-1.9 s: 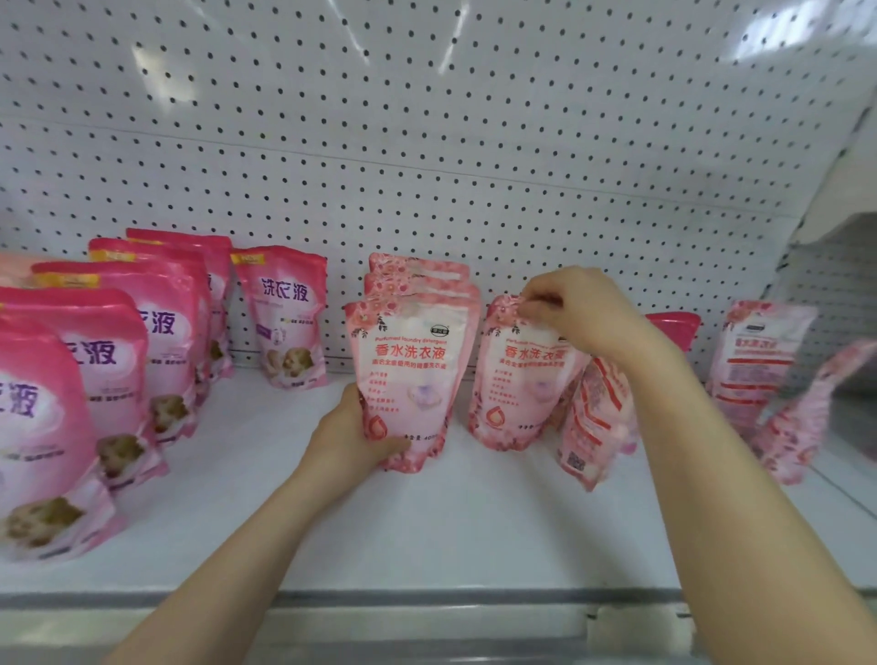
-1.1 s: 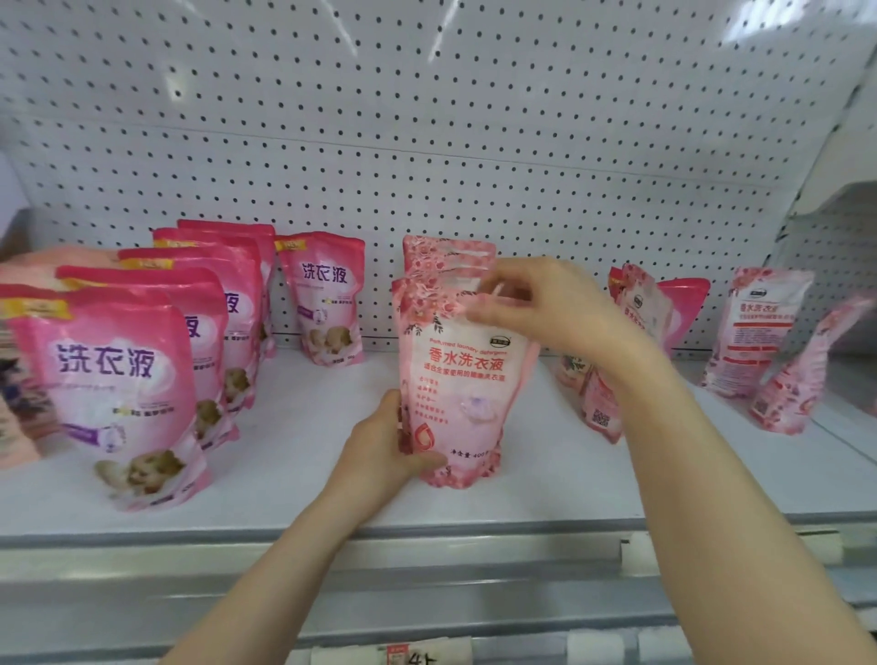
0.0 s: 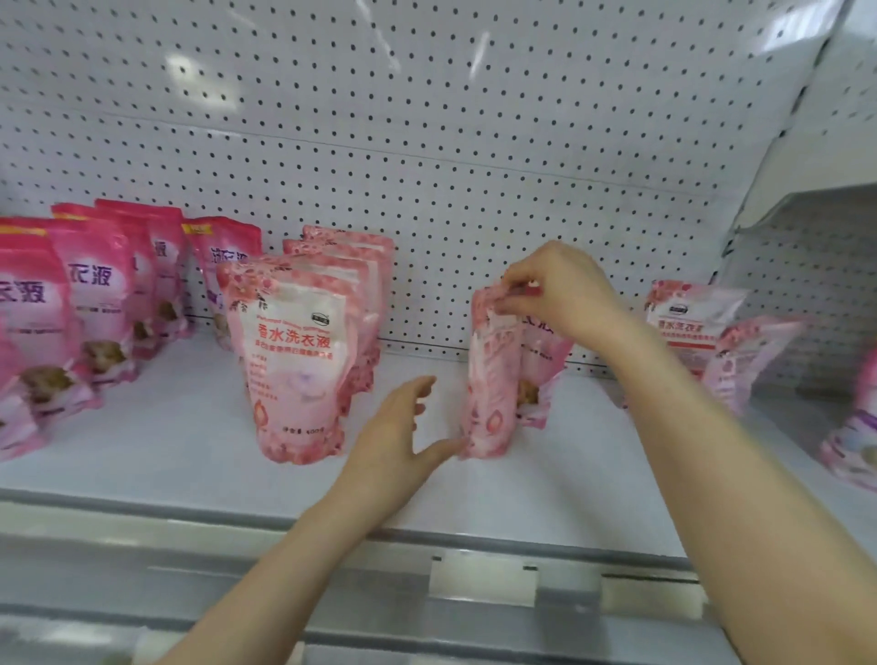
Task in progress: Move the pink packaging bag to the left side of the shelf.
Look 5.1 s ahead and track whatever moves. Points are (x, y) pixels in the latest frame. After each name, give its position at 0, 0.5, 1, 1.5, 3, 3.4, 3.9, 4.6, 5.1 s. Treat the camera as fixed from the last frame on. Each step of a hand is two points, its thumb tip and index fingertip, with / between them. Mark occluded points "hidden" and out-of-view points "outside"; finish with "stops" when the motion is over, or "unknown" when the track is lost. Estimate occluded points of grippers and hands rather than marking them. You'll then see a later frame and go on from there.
light pink floral detergent pouch: (493, 370) (484, 371) (423, 333) (421, 335) (425, 311) stops
hot pink baby-print detergent pouch: (543, 367) (543, 367) (543, 367) (542, 359) (414, 411) (403, 401) (198, 488) outside outside
small peach illustrated pouch: (480, 367) (480, 367) (480, 367) (480, 367) (500, 342) (531, 342) (385, 468) outside outside
left hand: (461, 444)/(437, 379) (447, 426)/(429, 378) (432, 415)/(403, 356) (438, 421)/(436, 379) (424, 442)/(407, 408) (418, 436)/(397, 398) (171, 534)/(181, 489) outside outside
right hand: (494, 305)/(502, 300) (471, 285)/(474, 289) (430, 247)/(433, 265) (543, 301)/(531, 278) (512, 345)/(508, 344) (521, 354)/(526, 346) (385, 483)/(399, 456) outside outside

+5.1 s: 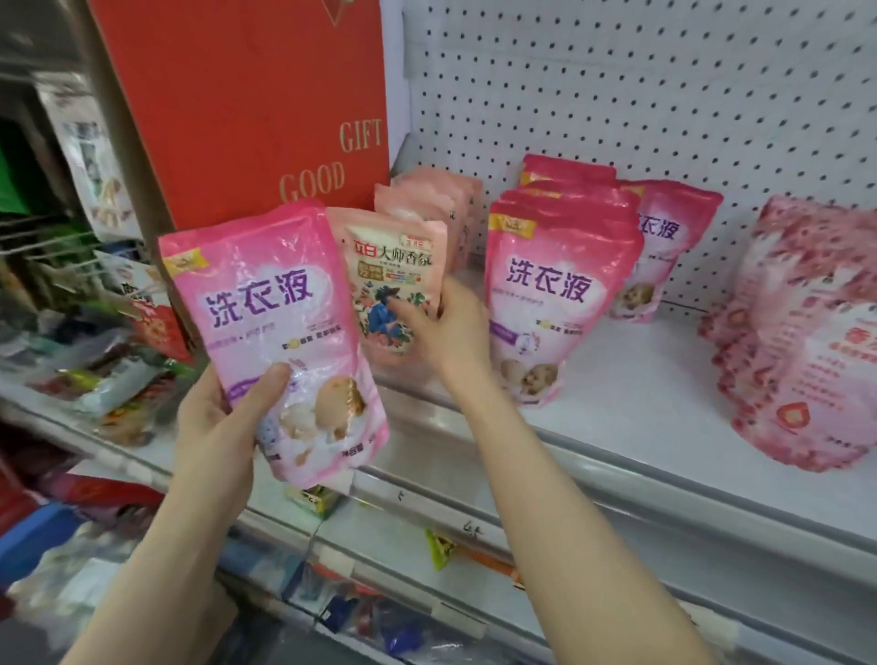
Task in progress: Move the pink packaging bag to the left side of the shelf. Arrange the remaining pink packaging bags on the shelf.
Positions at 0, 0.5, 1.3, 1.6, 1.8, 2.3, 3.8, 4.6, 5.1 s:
hot pink baby-print detergent pouch: (278, 343) (316, 340) (717, 318) (659, 290) (659, 289) (656, 285) hidden hidden hidden
left hand: (281, 372)/(279, 344) (316, 375)/(314, 339) (597, 230)/(600, 182) (597, 237)/(585, 222) (601, 239)/(587, 225) (599, 238)/(582, 225) outside outside outside
right hand: (393, 301)/(403, 283) (427, 330)/(443, 290) (770, 235)/(793, 225) (706, 232)/(722, 222) (709, 221)/(708, 191) (685, 220)/(670, 214) outside outside outside

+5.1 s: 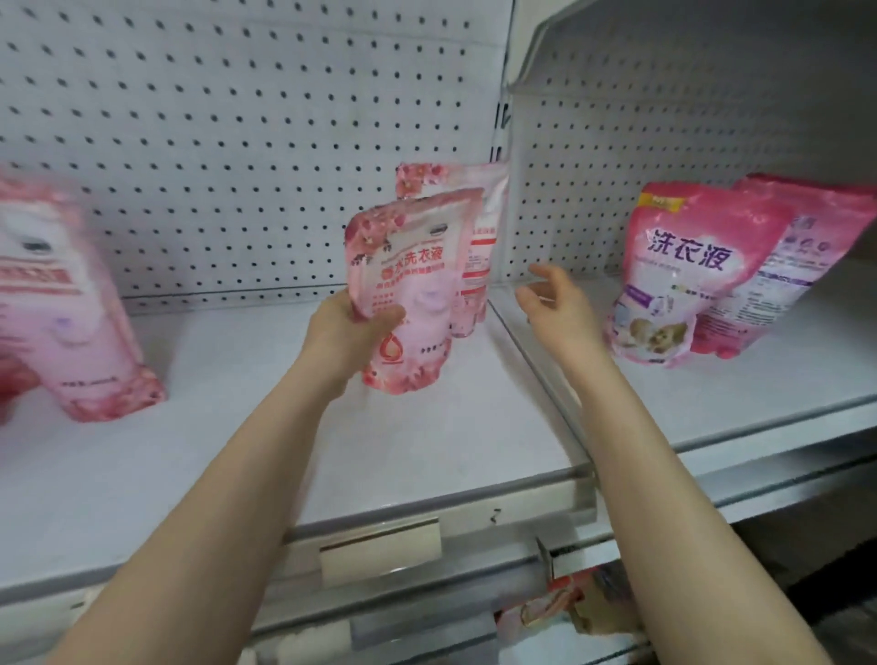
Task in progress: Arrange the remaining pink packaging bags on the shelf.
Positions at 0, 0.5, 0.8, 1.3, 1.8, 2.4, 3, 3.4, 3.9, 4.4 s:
light pink floral detergent pouch: (408, 291) (332, 292) (335, 289) (314, 314) (76, 392) outside outside outside outside outside
light pink floral detergent pouch: (469, 240) (455, 256) (424, 281) (432, 284) (376, 307) outside outside outside stops
left hand: (398, 314)/(393, 304) (325, 316)/(318, 302) (324, 316)/(319, 304) (300, 334)/(291, 315) (87, 417)/(59, 393) outside outside outside (22, 482)/outside outside
right hand: (520, 290)/(528, 268) (446, 288)/(463, 268) (449, 308)/(455, 265) (422, 327)/(412, 304) (368, 343)/(371, 318) (42, 391)/(54, 364) (36, 327)/(88, 287) outside outside outside

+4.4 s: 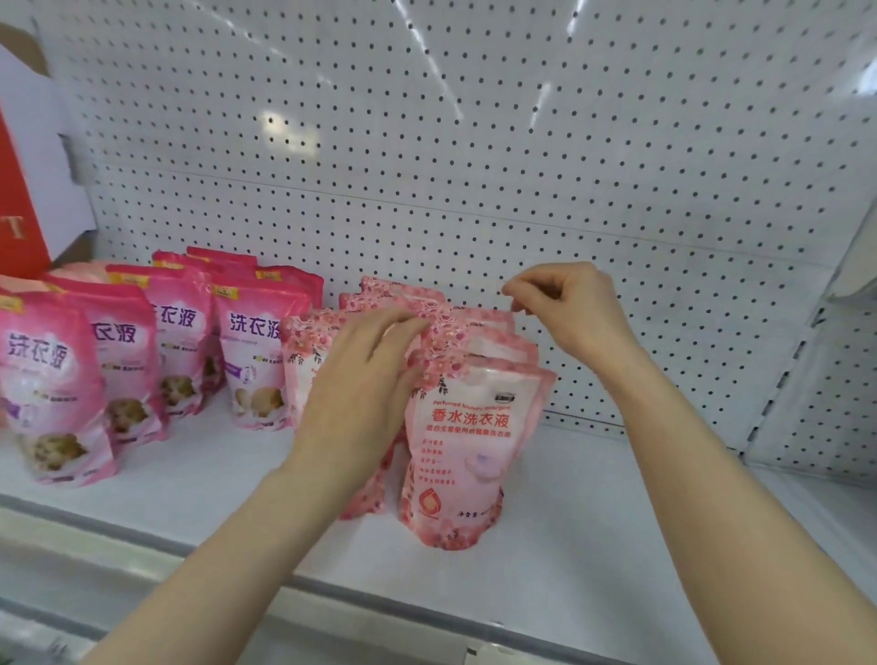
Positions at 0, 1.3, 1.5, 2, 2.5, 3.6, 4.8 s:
light pink floral detergent pouch: (486, 346) (487, 343) (487, 345) (495, 380) stops
left hand: (413, 368)/(416, 326) (427, 348)/(423, 353) (424, 356)/(422, 355) (570, 437)/(578, 409) outside outside outside/(804, 582)
right hand: (506, 283)/(500, 295) (507, 346)/(501, 340) (522, 352)/(512, 336) (776, 513)/(748, 476) outside outside outside

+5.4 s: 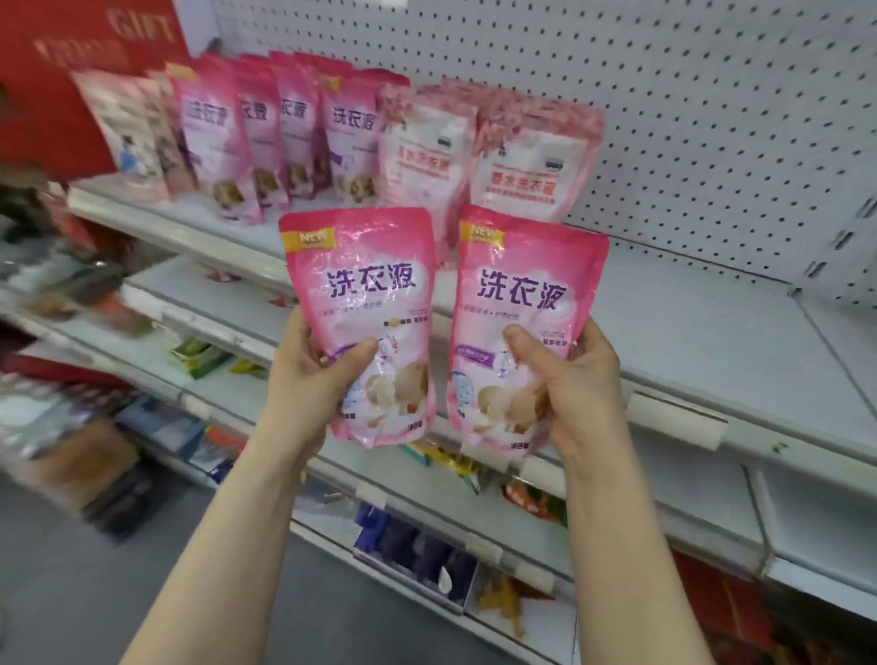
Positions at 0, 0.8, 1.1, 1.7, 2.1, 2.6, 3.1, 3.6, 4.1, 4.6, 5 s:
hot pink baby-print detergent pouch: (354, 137) (354, 137) (354, 137) (354, 137) (354, 137) (354, 137) (382, 103) (359, 92) (373, 91) stops
hot pink baby-print detergent pouch: (366, 325) (187, 161) (206, 160) (249, 193) (294, 159) (307, 156) (307, 156) (307, 156) (307, 156) (307, 156) (315, 141)
hot pink baby-print detergent pouch: (518, 329) (317, 150) (338, 153) (319, 96) (319, 96) (319, 96) (319, 96) (319, 96) (361, 123) (321, 91) (356, 98)
left hand: (373, 350)/(350, 303) (194, 174)/(172, 141) (200, 172)/(189, 140) (224, 195)/(226, 162) (274, 177)/(264, 123) (274, 166)/(282, 119) (280, 40)/(295, 36) (291, 80)/(309, 76) (277, 74)/(290, 66) (263, 53)/(277, 39) (259, 77)/(268, 74)
right hand: (504, 339)/(534, 306) (308, 145)/(329, 126) (337, 147)/(351, 133) (301, 47)/(319, 20) (279, 64)/(267, 62) (301, 24)/(304, 45) (372, 78)/(374, 72) (310, 50)/(336, 55) (347, 91)/(355, 94) (272, 53)/(293, 60) (312, 95)/(324, 102)

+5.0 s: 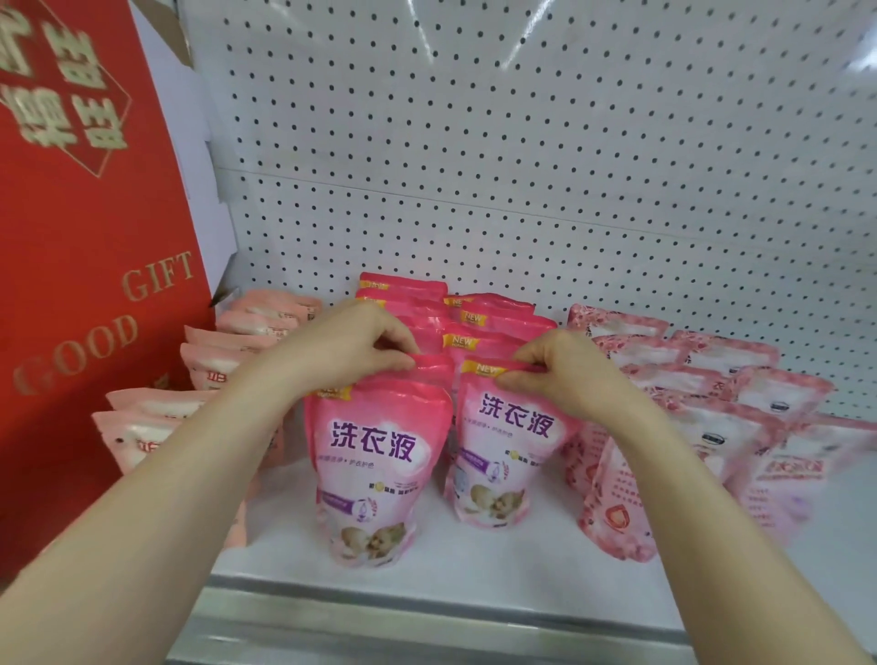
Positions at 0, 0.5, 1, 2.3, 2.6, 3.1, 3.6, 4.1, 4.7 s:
hot pink baby-print detergent pouch: hidden hidden hidden outside outside outside outside outside (739, 540)
left hand: (414, 365)/(422, 357) (424, 344)/(437, 337) (638, 581)/(659, 552) outside outside outside outside outside (604, 565)/(609, 526)
right hand: (495, 381)/(529, 398) (506, 385)/(510, 349) (756, 601)/(744, 560) outside outside outside outside outside (762, 478)/(774, 466)

